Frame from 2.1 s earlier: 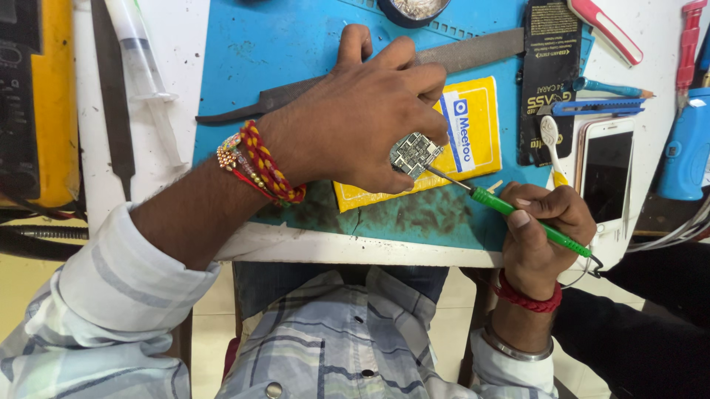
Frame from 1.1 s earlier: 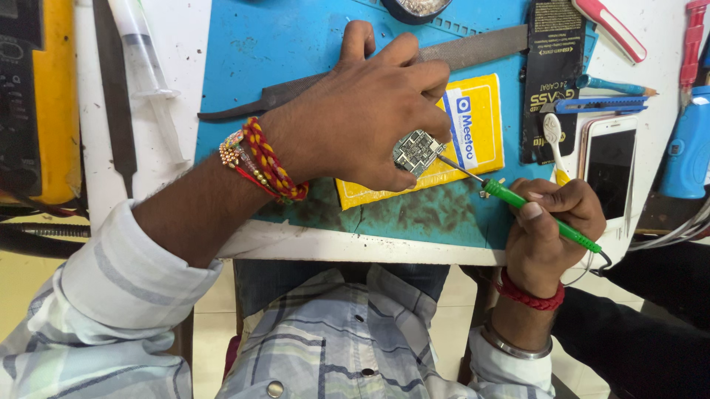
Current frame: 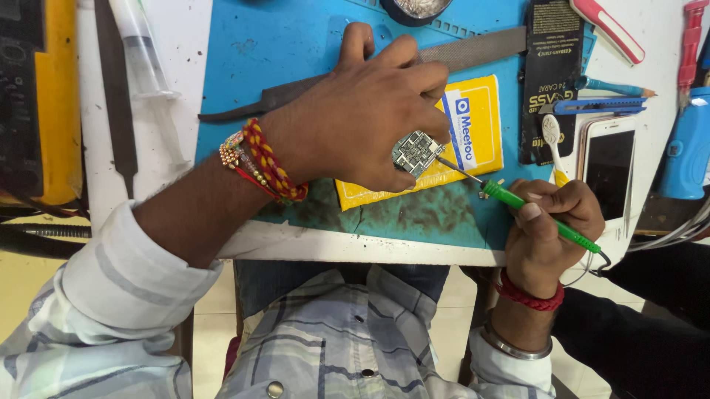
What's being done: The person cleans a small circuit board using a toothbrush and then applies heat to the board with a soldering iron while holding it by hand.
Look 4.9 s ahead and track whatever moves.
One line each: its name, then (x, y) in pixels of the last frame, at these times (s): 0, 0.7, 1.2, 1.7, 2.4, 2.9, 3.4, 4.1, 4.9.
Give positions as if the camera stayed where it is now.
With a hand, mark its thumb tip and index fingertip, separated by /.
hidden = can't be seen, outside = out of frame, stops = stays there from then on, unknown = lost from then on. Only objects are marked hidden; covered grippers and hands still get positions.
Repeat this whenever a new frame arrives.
left hand: (411, 189)/(439, 151) (411, 190)/(441, 151) (411, 191)/(440, 152) (407, 190)/(435, 152) (407, 188)/(435, 150) (407, 187)/(436, 132) (409, 192)/(441, 136) stops

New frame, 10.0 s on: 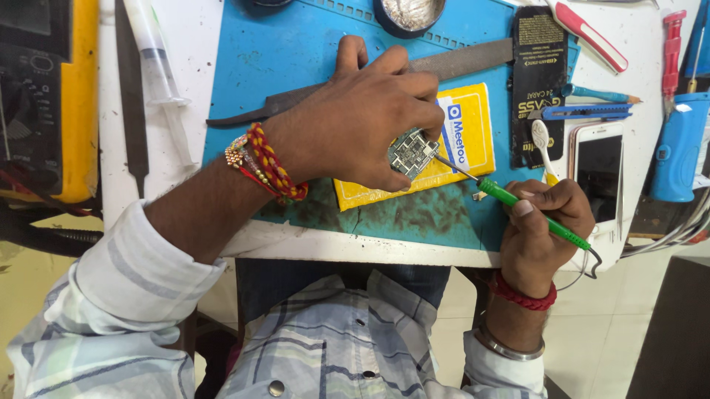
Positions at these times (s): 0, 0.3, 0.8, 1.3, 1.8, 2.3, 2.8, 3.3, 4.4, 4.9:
left hand: (400, 192)/(427, 139) (401, 191)/(436, 136) (401, 187)/(435, 129) stops

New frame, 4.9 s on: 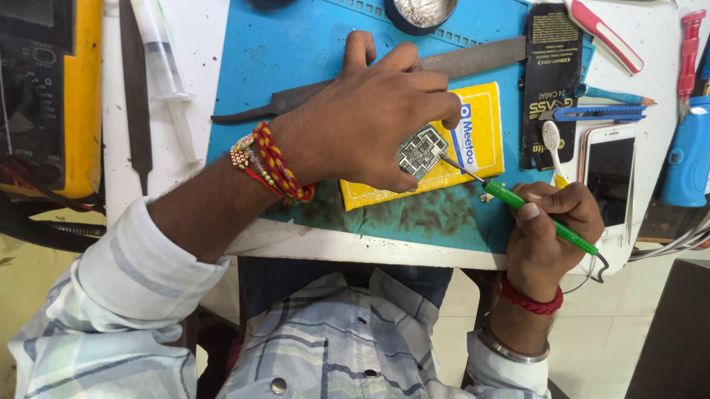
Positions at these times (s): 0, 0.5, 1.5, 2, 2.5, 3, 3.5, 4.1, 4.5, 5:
small green circuit board: (420, 152) (421, 151) (420, 151) (422, 151) (422, 149) (421, 150) (424, 148) (431, 142) (418, 154) (417, 147)
green soldering iron: (519, 203) (519, 202) (519, 201) (521, 200) (521, 198) (522, 200) (537, 199) (567, 198) (568, 196) (535, 199)
left hand: (409, 188)/(446, 128) (410, 187)/(445, 129) (408, 187)/(446, 127) (411, 186)/(447, 125) (410, 185)/(451, 124) (409, 185)/(450, 124) (403, 185)/(445, 119) (426, 135)/(442, 121) (396, 115)/(434, 92) (404, 180)/(429, 114)
right hand: (529, 202)/(542, 216) (530, 201)/(540, 215) (531, 200)/(542, 214) (533, 198)/(544, 214) (531, 197)/(543, 213) (536, 200)/(548, 214) (550, 201)/(561, 211) (584, 203)/(591, 208) (583, 201)/(590, 207) (546, 200)/(557, 203)

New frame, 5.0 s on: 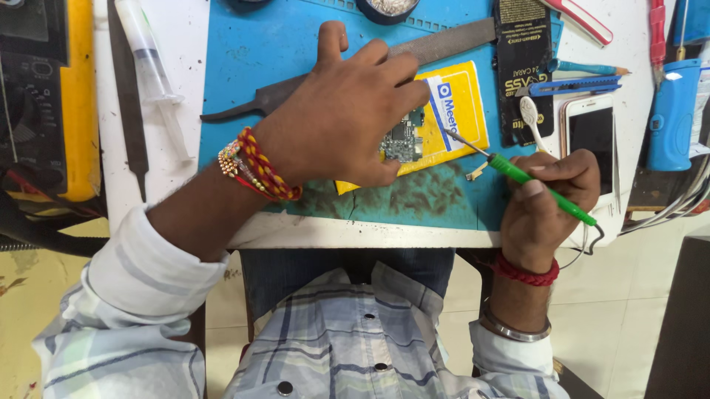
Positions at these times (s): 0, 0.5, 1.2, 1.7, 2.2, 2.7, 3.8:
green soldering iron: (521, 177) (501, 182) stops
right hand: (532, 177)/(544, 180) (508, 182)/(518, 187) stops

